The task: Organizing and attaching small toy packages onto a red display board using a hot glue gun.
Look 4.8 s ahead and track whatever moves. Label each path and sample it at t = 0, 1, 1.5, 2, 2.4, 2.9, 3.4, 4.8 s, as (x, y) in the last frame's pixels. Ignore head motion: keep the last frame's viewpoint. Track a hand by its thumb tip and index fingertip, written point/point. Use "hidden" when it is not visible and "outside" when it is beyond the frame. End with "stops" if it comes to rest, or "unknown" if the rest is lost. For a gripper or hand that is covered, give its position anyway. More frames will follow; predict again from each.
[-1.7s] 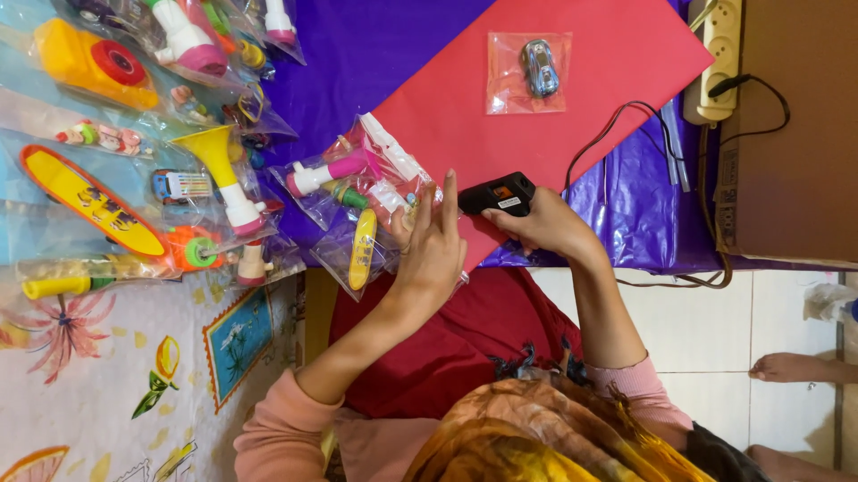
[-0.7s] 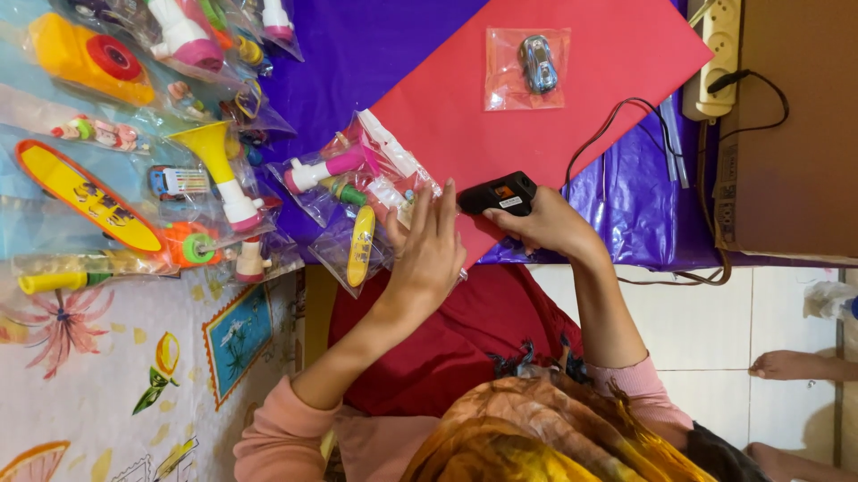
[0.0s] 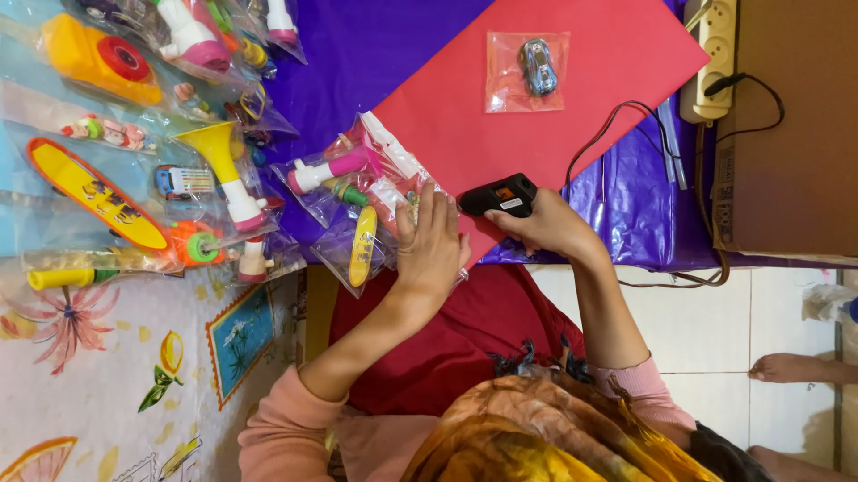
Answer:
black hot glue gun: (501, 195) (502, 198) (503, 199) (505, 201) (502, 207) (528, 203) (554, 197) (568, 185)
bagged silver-blue toy car: (532, 70) (532, 70) (532, 70) (532, 70) (532, 70) (532, 70) (532, 70) (658, 122)
left hand: (465, 232)/(449, 199) (450, 226)/(448, 199) (449, 228)/(448, 200) (454, 232)/(451, 202) (453, 232)/(451, 205) (451, 238)/(455, 204) (447, 235)/(454, 216) (450, 222)/(444, 210)
right hand: (491, 220)/(516, 243) (495, 220)/(513, 239) (495, 223)/(517, 242) (493, 226)/(519, 247) (492, 220)/(518, 238) (528, 231)/(539, 211) (575, 233)/(581, 199) (654, 122)/(642, 109)

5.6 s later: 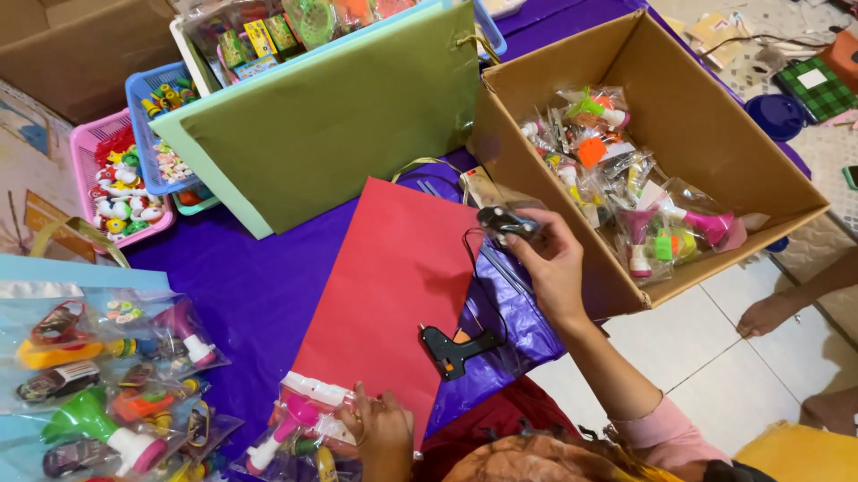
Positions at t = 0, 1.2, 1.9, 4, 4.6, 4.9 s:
bagged silver-blue toy car: (505, 221) (586, 173) hidden hidden hidden hidden
bagged black toy car: hidden hidden hidden (592, 116) (519, 188) (428, 295)
left hand: (394, 405)/(386, 399) (378, 402)/(369, 394) (381, 406)/(384, 402) (404, 422)/(389, 409) (401, 428)/(389, 411) (394, 419)/(358, 392)
right hand: (507, 243)/(517, 215) (537, 168)/(577, 169) (559, 193)/(555, 176) (619, 114)/(610, 108) (541, 161)/(525, 142) (425, 266)/(414, 265)

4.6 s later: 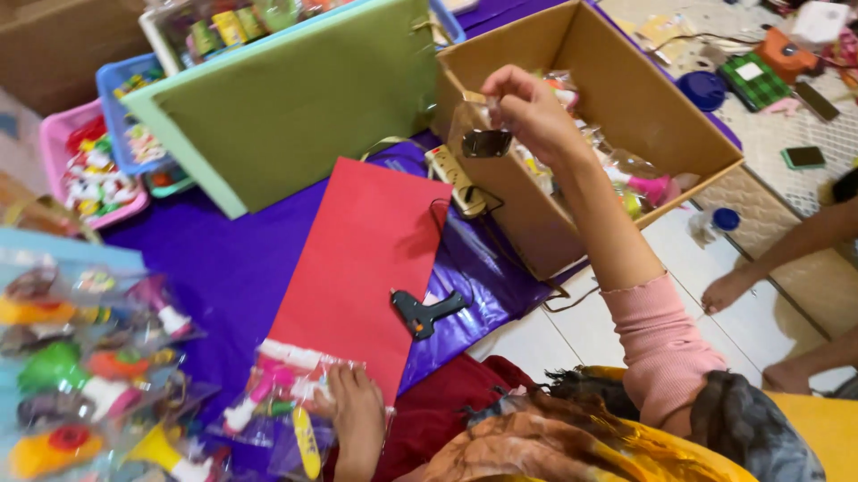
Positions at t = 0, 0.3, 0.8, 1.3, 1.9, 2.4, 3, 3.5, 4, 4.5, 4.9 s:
bagged black toy car: (484, 138) (397, 234) (300, 387) (300, 478) (320, 445) (322, 436) (329, 445) (339, 421) (352, 408) (358, 407) (357, 396)
left hand: (372, 385)/(360, 369) (365, 370)/(329, 344) (334, 430)/(304, 393) outside (296, 456)/(288, 432) (281, 451)/(297, 434) (294, 463)/(300, 449) (276, 469)/(233, 465) (295, 449)/(275, 436) (324, 387)/(310, 374) (321, 381)/(308, 368)
right hand: (503, 112)/(489, 93) (395, 205)/(384, 204) (313, 364)/(303, 371) (295, 396)/(289, 398) (322, 409)/(298, 397) (338, 406)/(319, 400) (359, 411)/(325, 418) (351, 401)/(326, 398) (372, 386)/(343, 387) (369, 386)/(342, 390) (365, 375)/(340, 377)

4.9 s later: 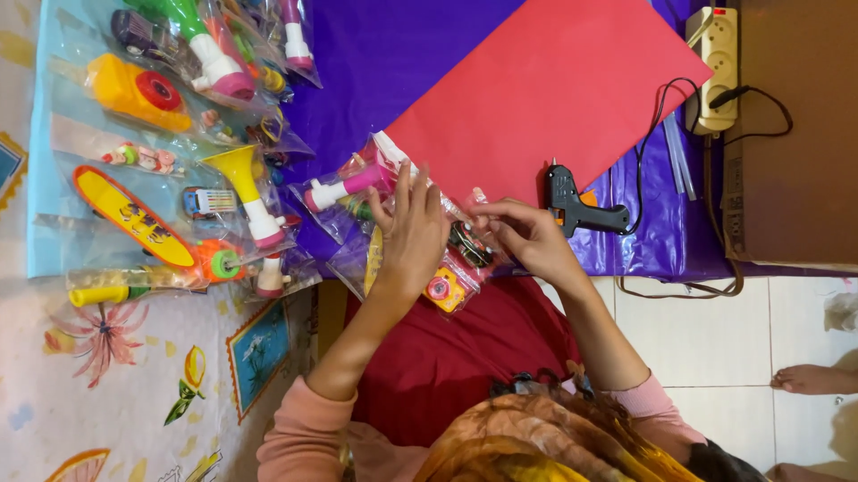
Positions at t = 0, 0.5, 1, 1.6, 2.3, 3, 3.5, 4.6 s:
bagged black toy car: (471, 244) (487, 219) (472, 235) (478, 222) (459, 239) (448, 263) (458, 260) (477, 261)
left hand: (440, 208)/(434, 188) (492, 241)/(480, 218) (466, 238)/(474, 217) (449, 205)/(453, 211) (428, 254)/(400, 217) (436, 257)/(437, 237) (449, 248)/(439, 233) (474, 235)/(464, 214)
right hand: (495, 229)/(474, 215) (514, 217)/(534, 166) (488, 231)/(488, 224) (513, 203)/(512, 204) (481, 228)/(474, 221) (477, 243)/(464, 220) (476, 253)/(463, 231) (517, 249)/(493, 237)

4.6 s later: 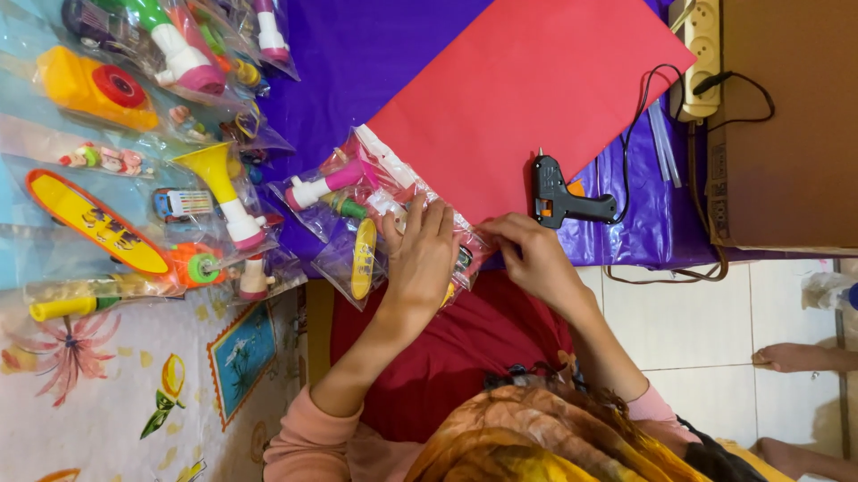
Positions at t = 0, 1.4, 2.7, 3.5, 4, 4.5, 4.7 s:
black hot glue gun: (559, 197) (551, 192) (494, 205) (490, 208) stops
left hand: (460, 228)/(448, 206) (473, 234)/(455, 216) (466, 239)/(455, 222) stops
right hand: (503, 242)/(479, 230) (573, 220)/(565, 175) (474, 217)/(486, 209) (470, 222)/(479, 218) (467, 224)/(479, 247) stops

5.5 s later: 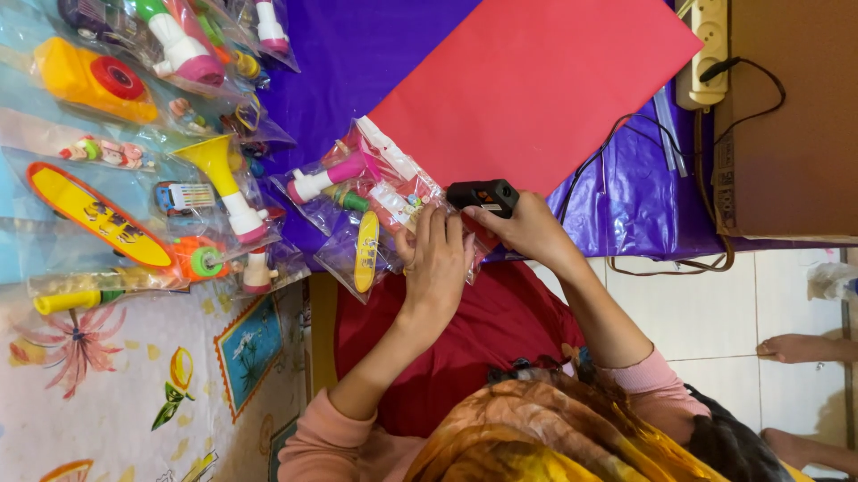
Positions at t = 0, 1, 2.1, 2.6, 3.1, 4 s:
right hand: (466, 214)/(487, 240) (465, 212)/(476, 202) (467, 210)/(479, 204) (470, 215)/(479, 202) (468, 214)/(480, 202) (475, 218)/(486, 202)

